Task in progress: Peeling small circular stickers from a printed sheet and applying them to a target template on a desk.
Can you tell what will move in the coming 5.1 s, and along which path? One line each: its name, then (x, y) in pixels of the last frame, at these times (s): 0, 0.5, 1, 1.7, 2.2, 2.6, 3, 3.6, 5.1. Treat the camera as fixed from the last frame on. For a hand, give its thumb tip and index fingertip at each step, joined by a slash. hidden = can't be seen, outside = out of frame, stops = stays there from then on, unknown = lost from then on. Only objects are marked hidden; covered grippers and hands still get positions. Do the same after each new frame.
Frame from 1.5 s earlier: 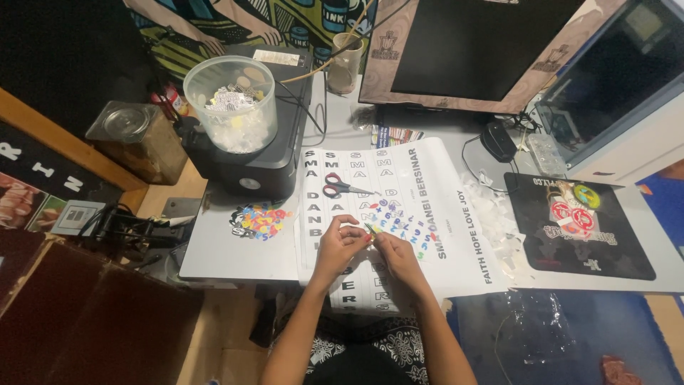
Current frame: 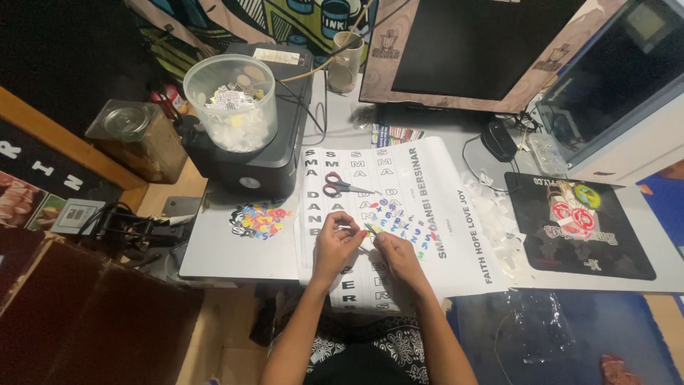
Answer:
slim metal craft knife: (374, 232) (374, 232) (383, 225) (383, 227) (383, 230) (386, 231) (401, 231) (400, 230) (387, 230)
small green letter sticker: (367, 230) (367, 230) (364, 229) (271, 219) (259, 221) hidden hidden hidden hidden
left hand: (365, 232)/(348, 221) (366, 231)/(349, 221) (364, 232)/(348, 221) (269, 223)/(265, 212) (258, 228)/(252, 216) (267, 221)/(259, 218) (378, 247)/(372, 235) (383, 233)/(371, 232) (367, 227)/(366, 220)
right hand: (378, 235)/(380, 256) (378, 235)/(381, 256) (392, 227)/(388, 248) (392, 226)/(386, 247) (394, 230)/(387, 250) (395, 229)/(388, 250) (413, 223)/(392, 245) (414, 222)/(390, 244) (397, 227)/(391, 250)

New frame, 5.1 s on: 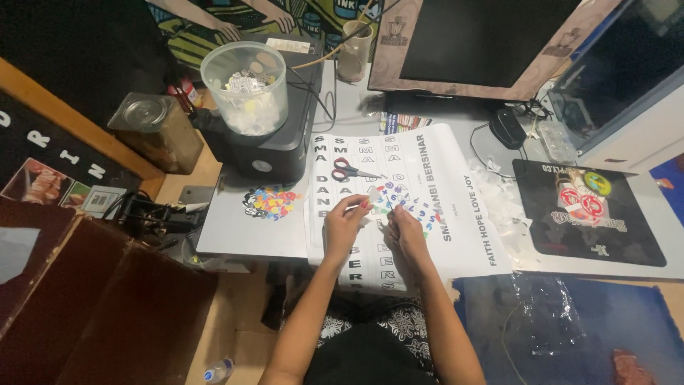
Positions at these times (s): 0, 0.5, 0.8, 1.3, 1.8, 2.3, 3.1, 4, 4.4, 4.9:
left hand: (369, 202)/(369, 196) (379, 213)/(375, 206) (380, 210)/(376, 206) (383, 211)/(378, 209) (383, 214)/(378, 211) stops
right hand: (399, 205)/(393, 227) (389, 209)/(378, 223) (391, 210)/(382, 228) (390, 212)/(381, 232) (389, 211)/(382, 232) (390, 214)/(384, 234) (389, 214)/(378, 225) (389, 217)/(379, 229) (389, 215)/(383, 234) (388, 214)/(384, 235)

